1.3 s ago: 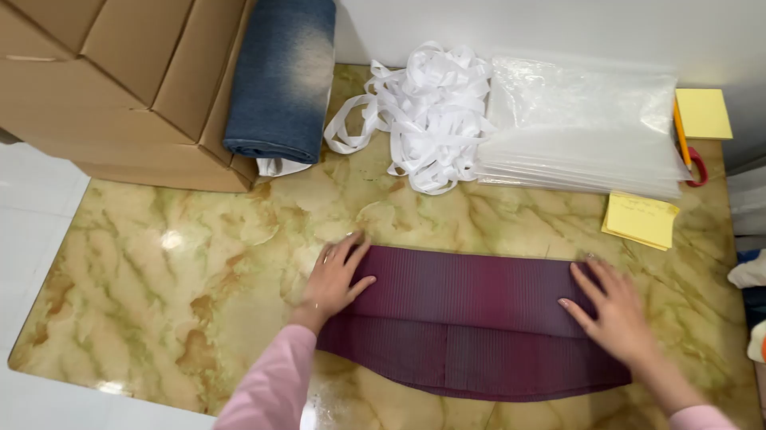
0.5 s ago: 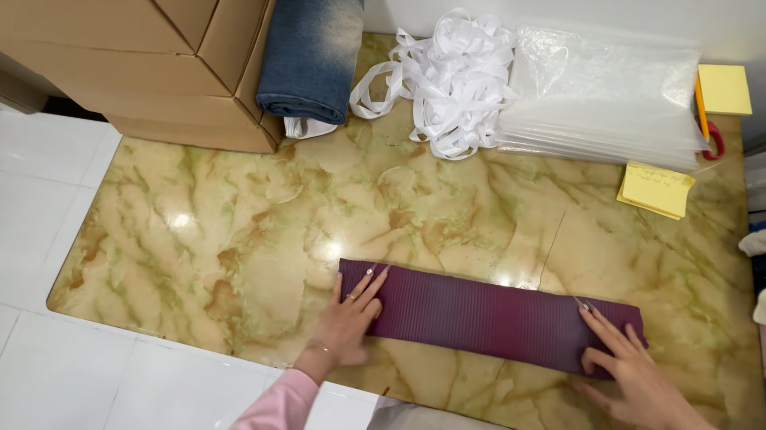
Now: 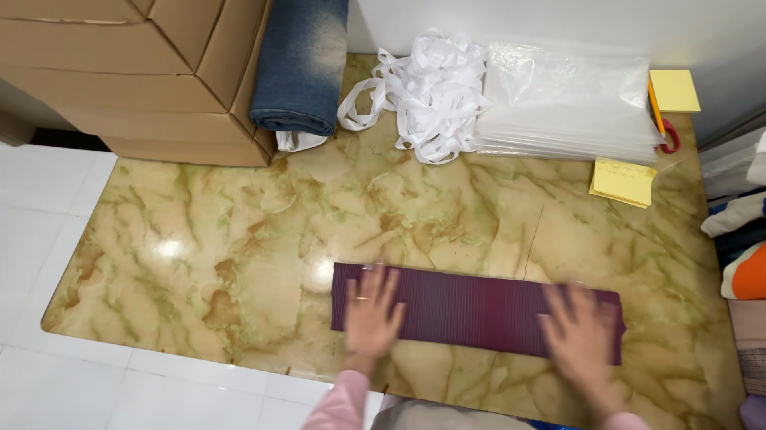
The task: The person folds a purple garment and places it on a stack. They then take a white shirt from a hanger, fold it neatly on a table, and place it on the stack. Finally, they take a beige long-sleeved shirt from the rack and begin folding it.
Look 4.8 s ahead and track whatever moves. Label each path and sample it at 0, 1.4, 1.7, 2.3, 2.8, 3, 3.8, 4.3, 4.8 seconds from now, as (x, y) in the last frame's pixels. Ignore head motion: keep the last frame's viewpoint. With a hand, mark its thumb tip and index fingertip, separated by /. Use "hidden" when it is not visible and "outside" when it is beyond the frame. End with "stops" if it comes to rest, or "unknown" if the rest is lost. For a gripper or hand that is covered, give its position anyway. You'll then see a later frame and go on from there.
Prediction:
purple garment: (476, 313) (451, 331) (465, 341) (469, 342) (466, 336) (465, 340) (449, 306) (406, 126) (359, 107)
pile of white ribbons: (429, 96) (429, 96) (429, 96) (429, 96) (429, 96) (429, 96) (429, 96) (429, 96) (461, 107)
left hand: (405, 303)/(396, 268) (522, 324)/(502, 317) (526, 345)/(518, 340) (450, 308)/(421, 300) (464, 361)/(467, 315) (470, 360)/(469, 314) (405, 325)/(383, 317) (390, 185)/(378, 175) (356, 158)/(334, 159)
right hand: (542, 317)/(548, 285) (476, 324)/(452, 322) (525, 340)/(511, 339) (514, 339)/(519, 337) (460, 351)/(467, 313) (470, 347)/(480, 312) (494, 285)/(496, 265) (435, 90)/(432, 82) (387, 121)/(378, 113)

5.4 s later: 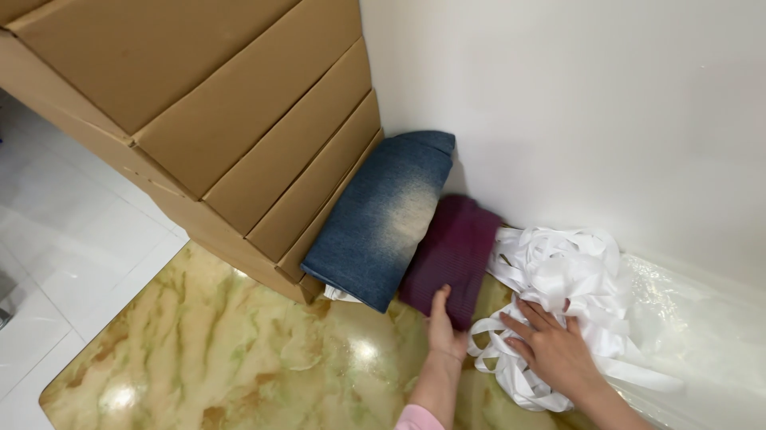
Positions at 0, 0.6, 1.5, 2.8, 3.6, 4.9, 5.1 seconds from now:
purple garment: (452, 260) (447, 258) (429, 287) stops
pile of white ribbons: (560, 305) (526, 310) stops
left hand: (450, 287)/(448, 281) (428, 300)/(396, 295) outside unknown
right hand: (506, 341)/(502, 315) (540, 360)/(534, 328) outside unknown

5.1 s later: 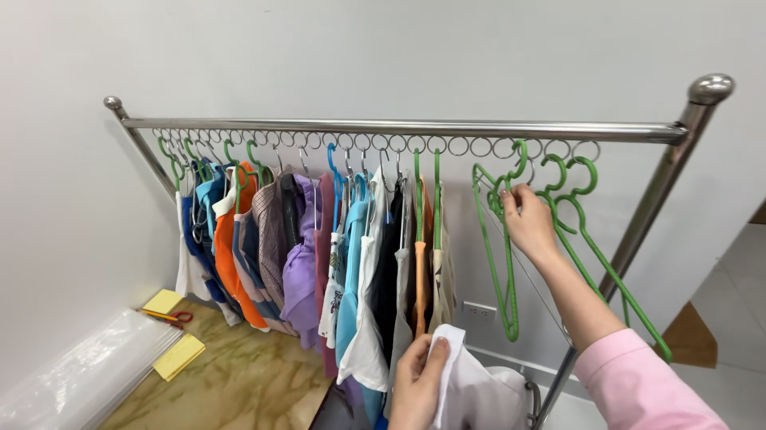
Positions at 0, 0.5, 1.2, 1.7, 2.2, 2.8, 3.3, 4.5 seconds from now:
white long-sleeved shirt: (479, 388) outside outside hidden hidden hidden hidden outside
left hand: (443, 339)/(450, 354) (427, 394)/(423, 409) unknown
right hand: (504, 191)/(507, 203) (518, 257)/(522, 255) outside unknown

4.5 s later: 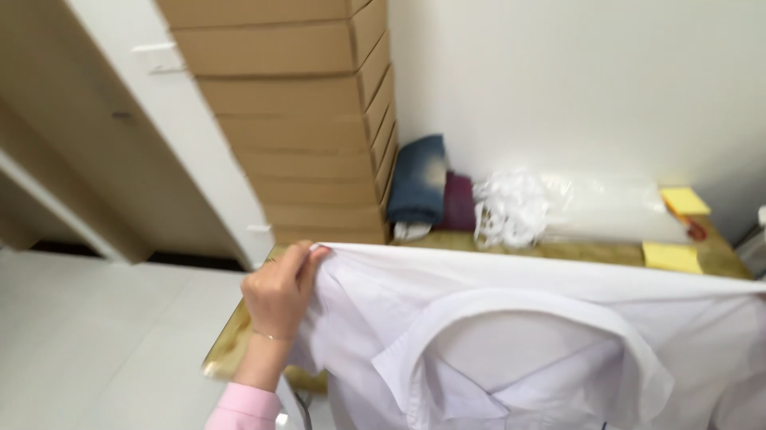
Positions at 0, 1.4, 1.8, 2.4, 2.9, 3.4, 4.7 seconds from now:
white long-sleeved shirt: (527, 358) (499, 327) (501, 352) (500, 365) (502, 338) (498, 309) (480, 305)
left hand: (324, 249)/(311, 253) (380, 347)/(363, 346) (374, 393)/(361, 409) (425, 336)/(411, 346) (464, 261)/(461, 272) (479, 274)/(481, 270) (431, 269)/(417, 253)
right hand: (718, 293)/(727, 307) (612, 347)/(621, 342) (641, 429)/outside (586, 349)/(599, 346) (530, 257)/(533, 264) (512, 271)/(512, 262) (477, 244)/(487, 232)

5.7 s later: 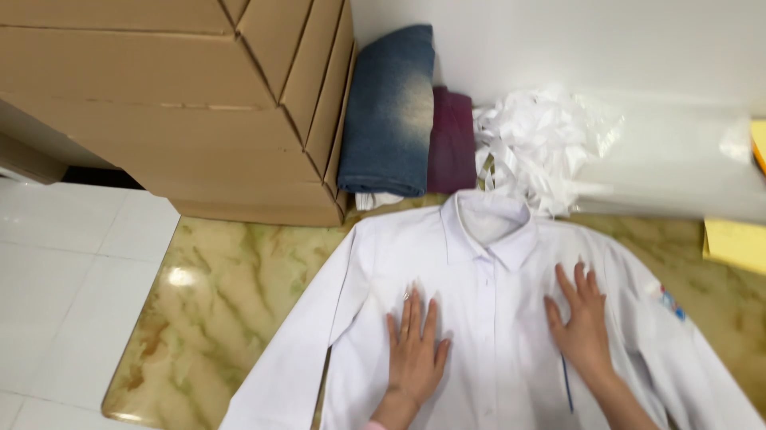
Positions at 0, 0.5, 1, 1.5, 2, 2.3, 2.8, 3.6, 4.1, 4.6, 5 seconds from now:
white long-sleeved shirt: (488, 346) (487, 362) (487, 369) outside (486, 374) (484, 354) (493, 372) (489, 362) (472, 364) (480, 371) (489, 373)
left hand: (446, 341)/(433, 301) outside/(363, 398) (262, 424)/(247, 412) outside/(321, 406) (374, 365)/(382, 363) (347, 304)/(354, 306) (408, 339)/(394, 304) (404, 264)/(396, 232) (391, 349)/(387, 310) (499, 412)/(488, 366) (419, 366)/(453, 355)
right hand: (549, 302)/(558, 267) outside outside/(475, 401) outside outside outside outside outside outside outside outside

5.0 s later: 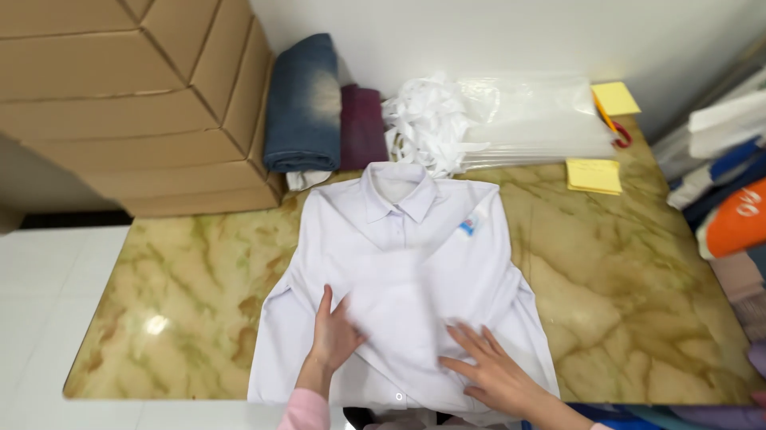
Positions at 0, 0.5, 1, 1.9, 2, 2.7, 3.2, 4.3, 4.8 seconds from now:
white long-sleeved shirt: (401, 299) (410, 300) (410, 303) (404, 294) (406, 296) (403, 291) (404, 286) (402, 238) (411, 288)
left hand: (328, 285)/(365, 282) (344, 327)/(345, 295) (288, 400)/(285, 398) (307, 425)/(299, 429) (280, 409)/(275, 413) (321, 370)/(298, 344) (278, 285)/(265, 272) (287, 196)/(293, 190) (290, 259)/(289, 260)
right hand: (471, 392)/(443, 362) (520, 280)/(525, 300) (519, 277)/(512, 285) (482, 196)/(480, 188) (486, 194)/(489, 186) (495, 217)/(500, 194) (506, 220)/(516, 214) (538, 175)/(533, 168) (538, 239)/(540, 236)

